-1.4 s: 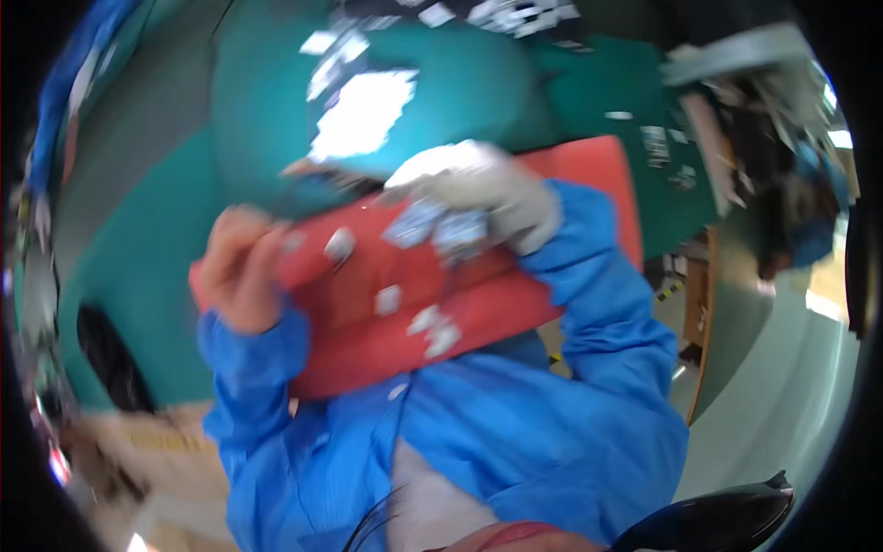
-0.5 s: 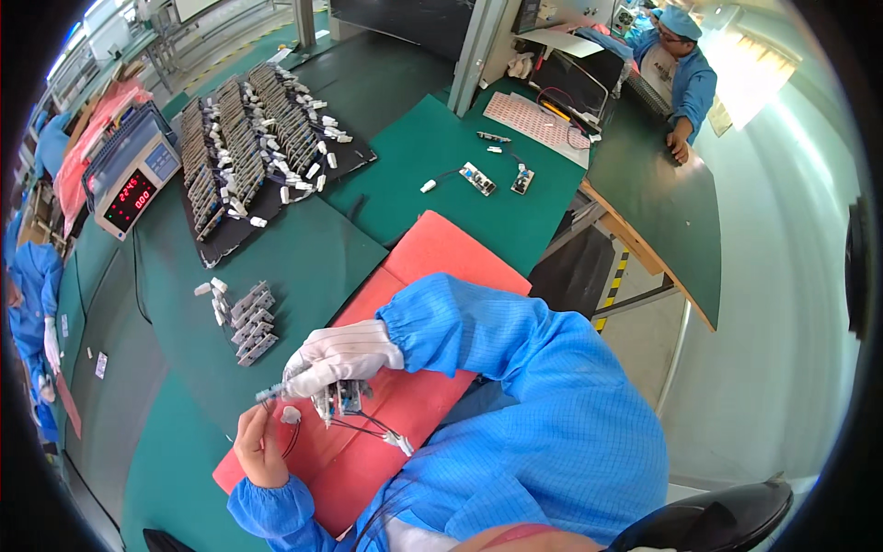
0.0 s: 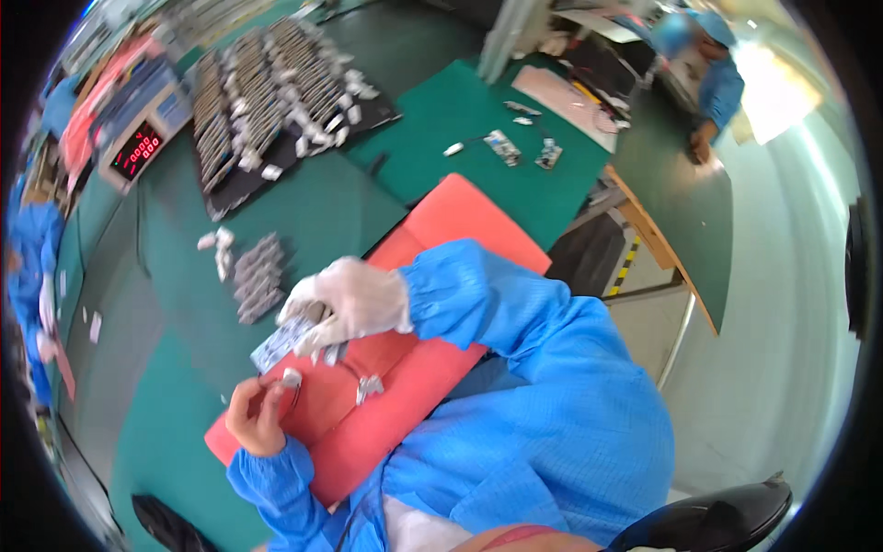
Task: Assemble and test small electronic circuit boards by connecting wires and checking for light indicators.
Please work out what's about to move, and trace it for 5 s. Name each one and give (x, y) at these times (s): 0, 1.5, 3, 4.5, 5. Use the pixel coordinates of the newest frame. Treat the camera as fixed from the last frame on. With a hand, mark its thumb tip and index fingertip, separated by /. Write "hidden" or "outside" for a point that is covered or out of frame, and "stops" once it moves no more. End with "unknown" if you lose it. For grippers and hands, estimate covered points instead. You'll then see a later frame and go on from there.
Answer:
LED circuit board with wire lead: (283, 342) (318, 275) hidden hidden hidden
LED circuit board with wire lead: hidden (365, 279) (303, 287) (324, 295) (316, 287)
LED circuit board with wire lead: hidden (352, 287) (315, 315) (345, 299) (342, 293)
LED circuit board with wire lead: hidden (388, 274) (352, 310) (389, 287) (385, 281)
left hand: (273, 385)/(266, 379) (303, 350)/(292, 341) (314, 338)/(310, 326) (303, 353)/(292, 340) (301, 355)/(291, 342)
right hand: (308, 349)/(288, 313) (323, 241)/(349, 265) (320, 279)/(304, 281) (328, 262)/(329, 270) (325, 255)/(326, 264)

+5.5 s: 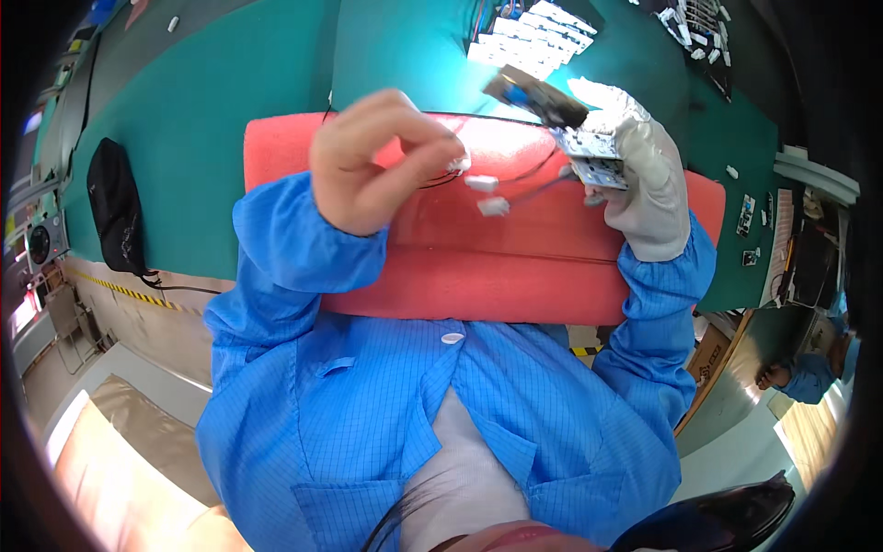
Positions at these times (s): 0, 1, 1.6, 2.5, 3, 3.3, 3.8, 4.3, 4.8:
LED circuit board with wire lead: (588, 142) (589, 145) (561, 166) (548, 129) (478, 51) (181, 1) hidden hidden hidden
LED circuit board with wire lead: (600, 172) (598, 285) (595, 273) (609, 236) (616, 214) (612, 206) (567, 132) (563, 204) (571, 191)
left hand: (441, 147)/(446, 135) (502, 197)/(515, 175) (455, 161)/(459, 146) (461, 168)/(467, 145) (434, 94)/(426, 88) outside (477, 160)/(483, 131) (479, 169)/(468, 149) (469, 166)/(469, 149)
right hand: (631, 120)/(582, 89) (607, 170)/(592, 126) (593, 197)/(590, 147) (607, 111)/(576, 112) (660, 106)/(598, 85) (666, 152)/(617, 106) (597, 184)/(583, 132) (588, 175)/(605, 128) (594, 179)/(603, 132)

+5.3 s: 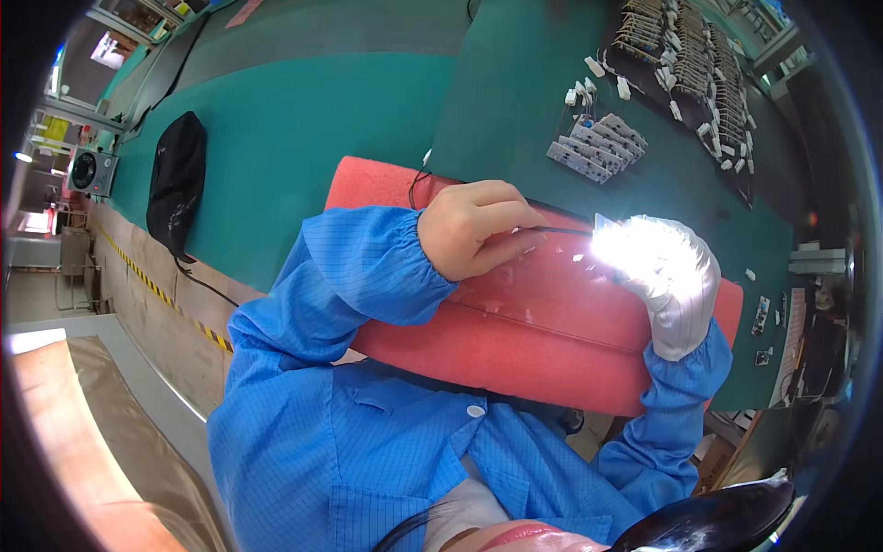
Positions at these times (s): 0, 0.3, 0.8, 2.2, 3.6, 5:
LED circuit board with wire lead: (624, 246) (621, 230) (608, 229) outside hidden hidden
LED circuit board with wire lead: (625, 131) (625, 131) (625, 131) (648, 141) (604, 225) (561, 134)
LED circuit board with wire lead: (613, 142) (613, 142) (613, 142) (613, 142) (613, 142) (626, 158)
left hand: (531, 243)/(538, 227) (530, 238)/(540, 224) (528, 236)/(532, 220) (482, 121)/(489, 95) (531, 233)/(533, 221) (494, 120)/(496, 115)
right hand: (623, 266)/(642, 231) (644, 242)/(641, 219) (641, 215)/(619, 220) (665, 175)/(657, 147) (643, 224)/(627, 213) (641, 186)/(650, 156)

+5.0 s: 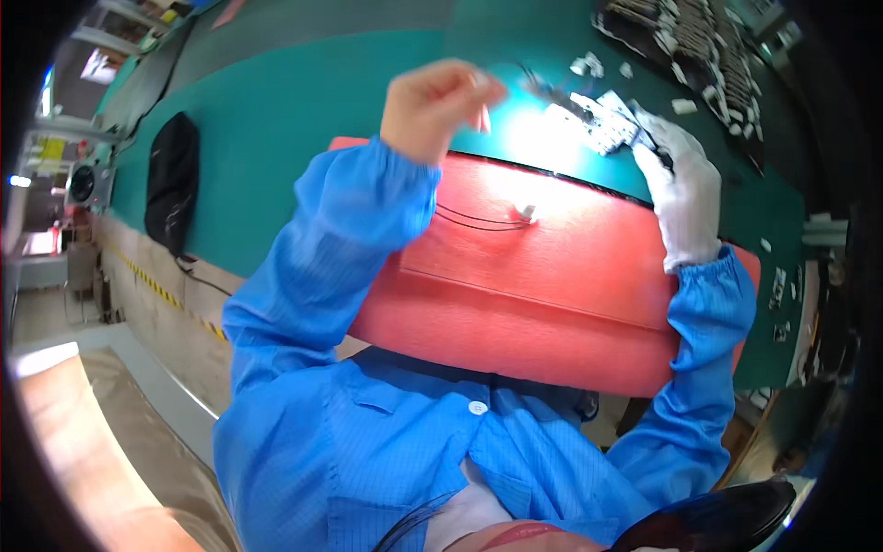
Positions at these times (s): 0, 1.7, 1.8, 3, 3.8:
LED circuit board with wire lead: (628, 120) (618, 182) (617, 182) hidden hidden
LED circuit board with wire lead: (605, 121) (605, 121) (605, 121) (587, 177) (623, 195)
left hand: (483, 85)/(485, 81) (528, 191)/(536, 179) (528, 191)/(535, 180) (505, 135)/(510, 98) (532, 204)/(528, 192)
right hand: (646, 148)/(652, 117) (653, 174)/(632, 174) (653, 175)/(633, 175) (650, 188)/(634, 159) (657, 198)/(649, 168)

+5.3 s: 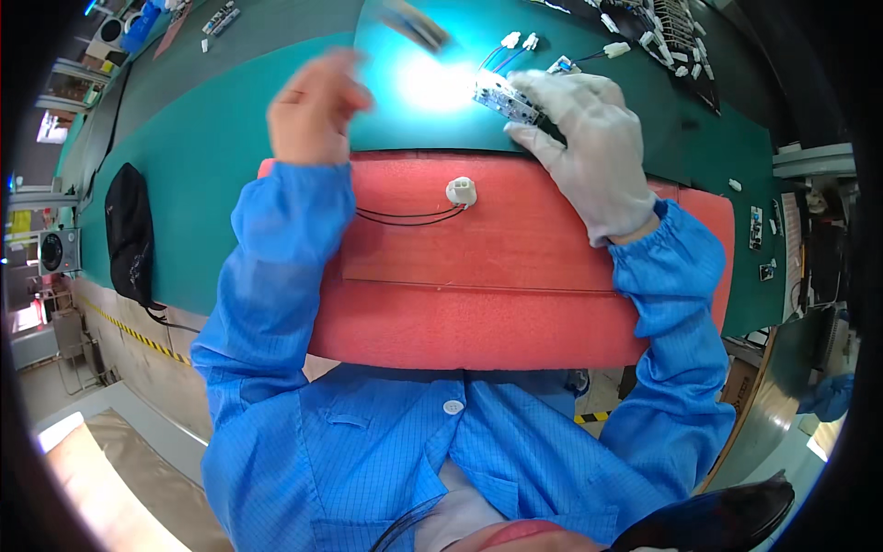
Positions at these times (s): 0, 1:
pair of LED circuit boards with wire leads: (506, 97) (575, 189)
left hand: (343, 68)/(354, 67) (470, 174)/(472, 161)
right hand: (535, 123)/(532, 76) (603, 156)/(552, 138)

